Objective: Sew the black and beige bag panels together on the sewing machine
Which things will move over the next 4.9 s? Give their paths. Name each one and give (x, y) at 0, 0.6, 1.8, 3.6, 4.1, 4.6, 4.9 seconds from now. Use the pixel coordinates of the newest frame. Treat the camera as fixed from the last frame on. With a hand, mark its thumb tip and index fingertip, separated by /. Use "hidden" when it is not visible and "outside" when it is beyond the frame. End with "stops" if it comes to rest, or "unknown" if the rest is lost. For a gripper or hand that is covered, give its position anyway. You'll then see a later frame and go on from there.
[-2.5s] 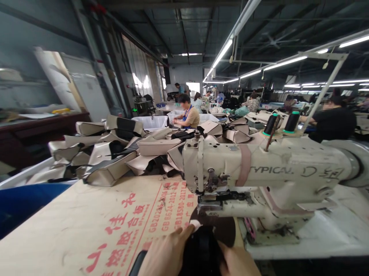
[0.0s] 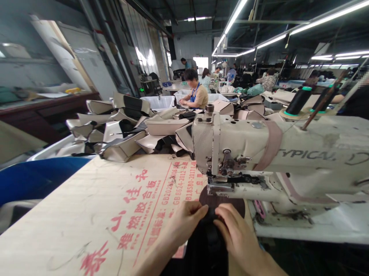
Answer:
black and beige bag panel assembly: (205, 247) (208, 259) (210, 257) (178, 208) (180, 202) (163, 212) (160, 218)
left hand: (210, 206)/(198, 221) (199, 230)/(211, 220) (204, 222)/(212, 218) unknown
right hand: (219, 223)/(214, 213) (220, 225)/(212, 221) (218, 220)/(215, 224) (207, 189)/(197, 195) (211, 184)/(201, 194) (210, 185)/(201, 194) (209, 187)/(201, 191)

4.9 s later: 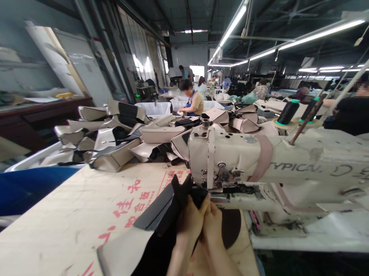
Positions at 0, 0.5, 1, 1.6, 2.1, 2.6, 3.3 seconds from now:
black and beige bag panel assembly: (155, 234) (155, 230) (154, 228) (155, 224) (153, 228) (152, 233) (151, 231)
left hand: (206, 196)/(191, 194) (202, 192)/(194, 194) (199, 191)/(199, 199) (197, 191)/(197, 200) (198, 191)/(197, 202) (197, 190)/(197, 200) (197, 189)/(197, 197)
right hand: (206, 199)/(198, 203) (206, 199)/(198, 207) (206, 198)/(198, 207) (206, 195)/(200, 207) (207, 197)/(202, 211) (208, 194)/(205, 211) (326, 218)/(329, 204)

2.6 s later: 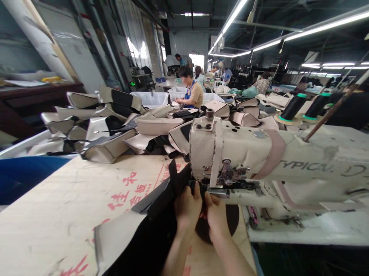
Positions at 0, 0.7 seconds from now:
right hand: (207, 190)/(203, 207) (327, 217)/(330, 203)

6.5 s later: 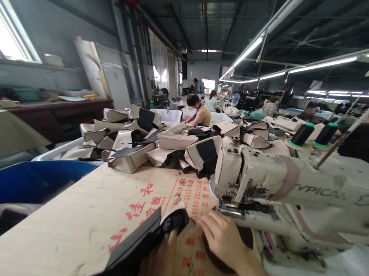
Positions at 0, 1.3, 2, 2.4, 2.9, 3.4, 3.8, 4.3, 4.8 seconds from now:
black and beige bag panel assembly: hidden hidden outside outside (223, 257) (232, 272) outside outside outside
right hand: (205, 222)/(203, 226) outside unknown

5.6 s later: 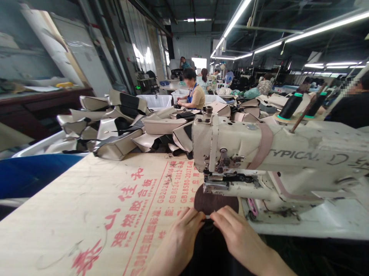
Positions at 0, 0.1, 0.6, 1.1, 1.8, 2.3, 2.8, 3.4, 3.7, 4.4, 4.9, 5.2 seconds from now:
black and beige bag panel assembly: (208, 249) (207, 249) (205, 248) (202, 246) (184, 208) (165, 218) (170, 214) (170, 209) (171, 210) (174, 214) stops
left hand: (200, 225)/(208, 229) (200, 223)/(208, 227) (198, 223)/(203, 222) (192, 206)/(195, 211) unknown
right hand: (219, 226)/(209, 221) (218, 227)/(208, 220) (216, 219)/(209, 223) (214, 214)/(208, 219) (207, 184)/(200, 188) (207, 187)/(202, 190) (206, 186)/(200, 189) (206, 185)/(200, 188) (206, 184)/(201, 190) (206, 182)/(201, 192) (310, 200)/(321, 189) (313, 207)/(323, 191)

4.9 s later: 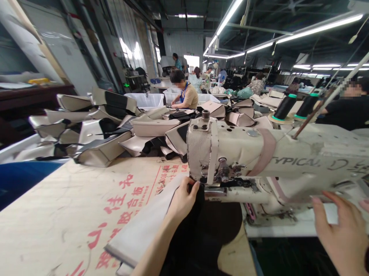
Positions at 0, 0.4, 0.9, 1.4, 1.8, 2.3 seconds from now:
right hand: (311, 206)/(321, 195) (314, 212)/(323, 196) (304, 223)/(311, 210) (244, 222)/(241, 217) (206, 196)/(205, 209) (204, 193)/(206, 210)

